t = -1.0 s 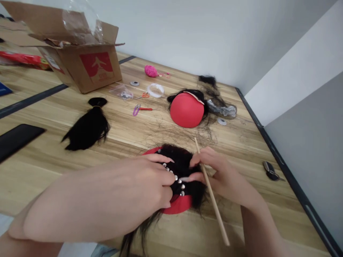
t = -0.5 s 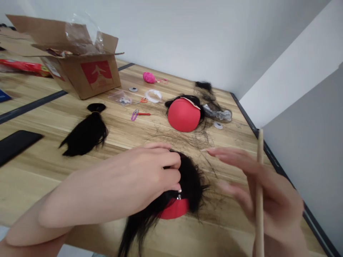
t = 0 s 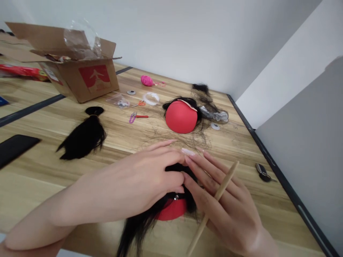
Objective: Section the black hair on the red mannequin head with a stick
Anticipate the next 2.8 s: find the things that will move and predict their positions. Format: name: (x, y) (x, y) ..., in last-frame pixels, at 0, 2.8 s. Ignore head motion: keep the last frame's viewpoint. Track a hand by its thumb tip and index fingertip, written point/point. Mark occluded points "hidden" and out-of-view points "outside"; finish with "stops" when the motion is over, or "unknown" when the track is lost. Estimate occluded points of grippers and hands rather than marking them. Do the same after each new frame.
long wooden stick: (213, 207) (248, 202)
left hand: (178, 185)/(182, 194) (169, 193)/(164, 200)
right hand: (197, 193)/(179, 180) (212, 197)/(199, 185)

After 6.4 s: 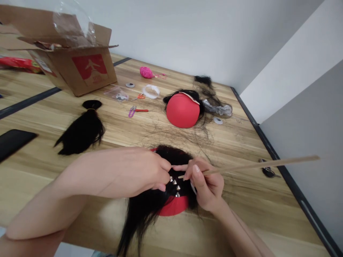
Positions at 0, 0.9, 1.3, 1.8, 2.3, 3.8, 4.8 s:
long wooden stick: (244, 168) (249, 203) (252, 187) (237, 164) (223, 162) (217, 161) (212, 160)
right hand: (191, 170)/(182, 182) (194, 185)/(179, 190) (192, 180)/(184, 185) (194, 168)/(180, 180) (197, 165)/(178, 179) (201, 161)/(194, 169) (205, 152)/(196, 165)

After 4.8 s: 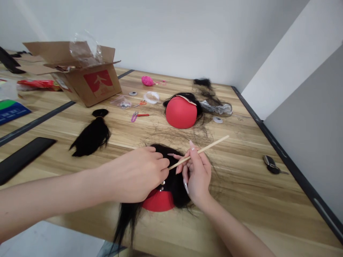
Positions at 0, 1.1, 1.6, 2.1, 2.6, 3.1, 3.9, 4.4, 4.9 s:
long wooden stick: (199, 152) (193, 153) (192, 153) (192, 152) (189, 151) (188, 147) (188, 147) (185, 148) (184, 148)
left hand: (158, 178)/(158, 181) (154, 182)/(153, 187) (156, 181)/(153, 186) (154, 192)/(148, 197) (156, 199)/(145, 217) (155, 200)/(141, 215) (155, 206)/(144, 220) (155, 204)/(141, 218) (155, 203)/(142, 217)
right hand: (191, 145)/(186, 158) (190, 144)/(185, 157) (189, 144)/(185, 157) (188, 144)/(183, 157) (185, 142)/(182, 155) (181, 141)/(181, 155) (180, 140)/(180, 156) (177, 140)/(178, 157) (176, 140)/(179, 157)

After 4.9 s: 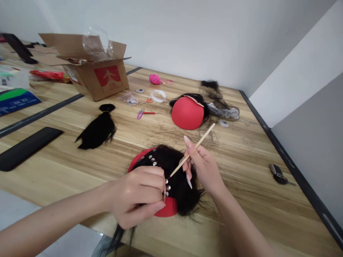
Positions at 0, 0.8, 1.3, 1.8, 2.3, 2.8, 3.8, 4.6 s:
long wooden stick: (193, 150) (198, 151) (196, 151) (195, 153) (195, 153) (196, 150) (206, 148) (204, 144)
left hand: (163, 204)/(149, 217) (159, 206)/(154, 219) (156, 206)/(149, 219) (156, 205)/(148, 218) (155, 203)/(150, 218) (155, 203)/(152, 218) (154, 206)/(152, 218) (157, 207)/(151, 218)
right hand: (185, 141)/(186, 159) (192, 142)/(188, 158) (189, 148)/(185, 162) (189, 148)/(185, 162) (188, 148)/(186, 160) (191, 142)/(186, 162) (199, 143)/(194, 157) (204, 137)/(200, 145)

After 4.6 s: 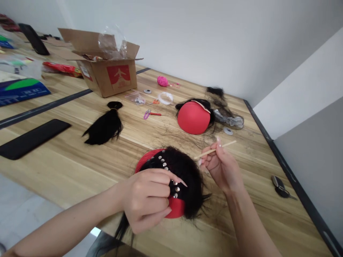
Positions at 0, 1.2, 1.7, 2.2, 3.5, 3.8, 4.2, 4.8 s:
long wooden stick: (214, 151) (254, 151) (277, 172) (233, 205) (243, 193) (232, 202) (226, 206) (232, 206)
left hand: (167, 209)/(161, 220) (167, 209)/(162, 219) (169, 212)/(159, 220) (166, 208)/(159, 216) (166, 198)/(163, 208) stops
right hand: (215, 144)/(210, 151) (249, 139)/(244, 145) (335, 162)/(252, 149) (210, 168)/(201, 189) (193, 172)/(190, 186) (190, 177)/(184, 187) stops

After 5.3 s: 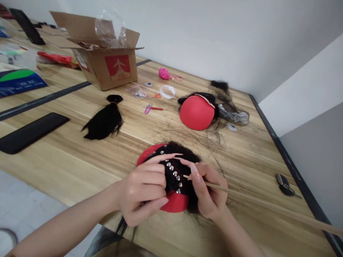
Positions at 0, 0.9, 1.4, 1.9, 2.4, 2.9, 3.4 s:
long wooden stick: (252, 203) (234, 158) (252, 175) (254, 216) (232, 219) (228, 222) (237, 215)
left hand: (169, 198)/(165, 208) (176, 190)/(169, 194) (175, 189)/(168, 194) (167, 193)/(162, 200) (166, 193)/(161, 202) stops
right hand: (194, 173)/(188, 184) (216, 156)/(198, 173) (194, 169)/(194, 176) (196, 178)/(190, 189) (190, 182)/(185, 194) (190, 182)/(186, 197) (194, 180)/(188, 191)

